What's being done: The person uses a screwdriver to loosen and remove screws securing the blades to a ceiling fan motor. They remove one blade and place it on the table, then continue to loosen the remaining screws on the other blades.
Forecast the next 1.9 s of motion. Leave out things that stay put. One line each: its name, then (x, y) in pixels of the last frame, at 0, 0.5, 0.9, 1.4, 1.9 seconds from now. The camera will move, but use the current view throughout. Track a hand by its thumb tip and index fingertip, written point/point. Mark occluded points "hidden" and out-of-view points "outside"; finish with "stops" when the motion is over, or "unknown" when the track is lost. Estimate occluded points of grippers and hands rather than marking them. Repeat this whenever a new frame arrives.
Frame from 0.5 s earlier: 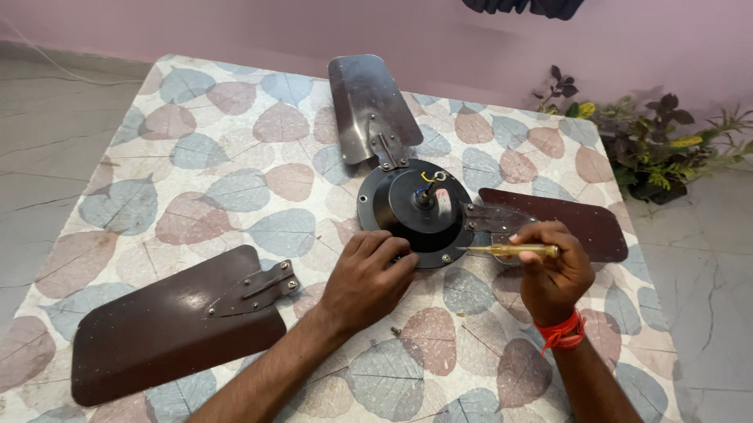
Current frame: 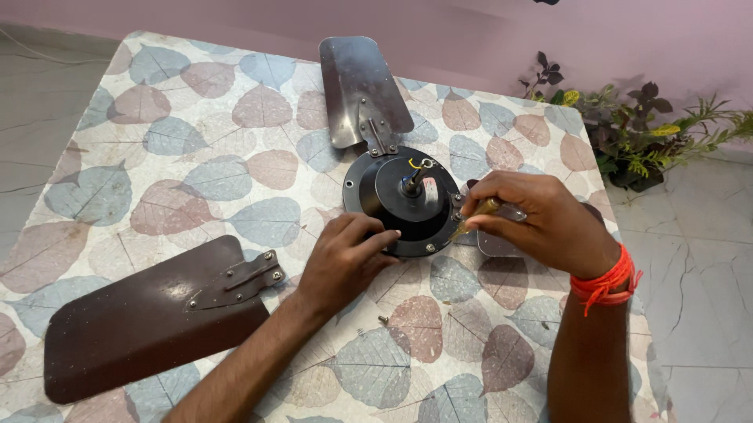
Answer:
yellow-handled screwdriver: (472, 221) (454, 219) (456, 219) stops
left hand: (395, 264)/(394, 237) (400, 271)/(391, 227) (401, 266)/(391, 216) (405, 265)/(352, 177) (406, 263)/(351, 179)
right hand: (470, 226)/(469, 209) (450, 234)/(446, 218) (454, 226)/(452, 209) (459, 220)/(465, 210) (461, 216)/(477, 214)

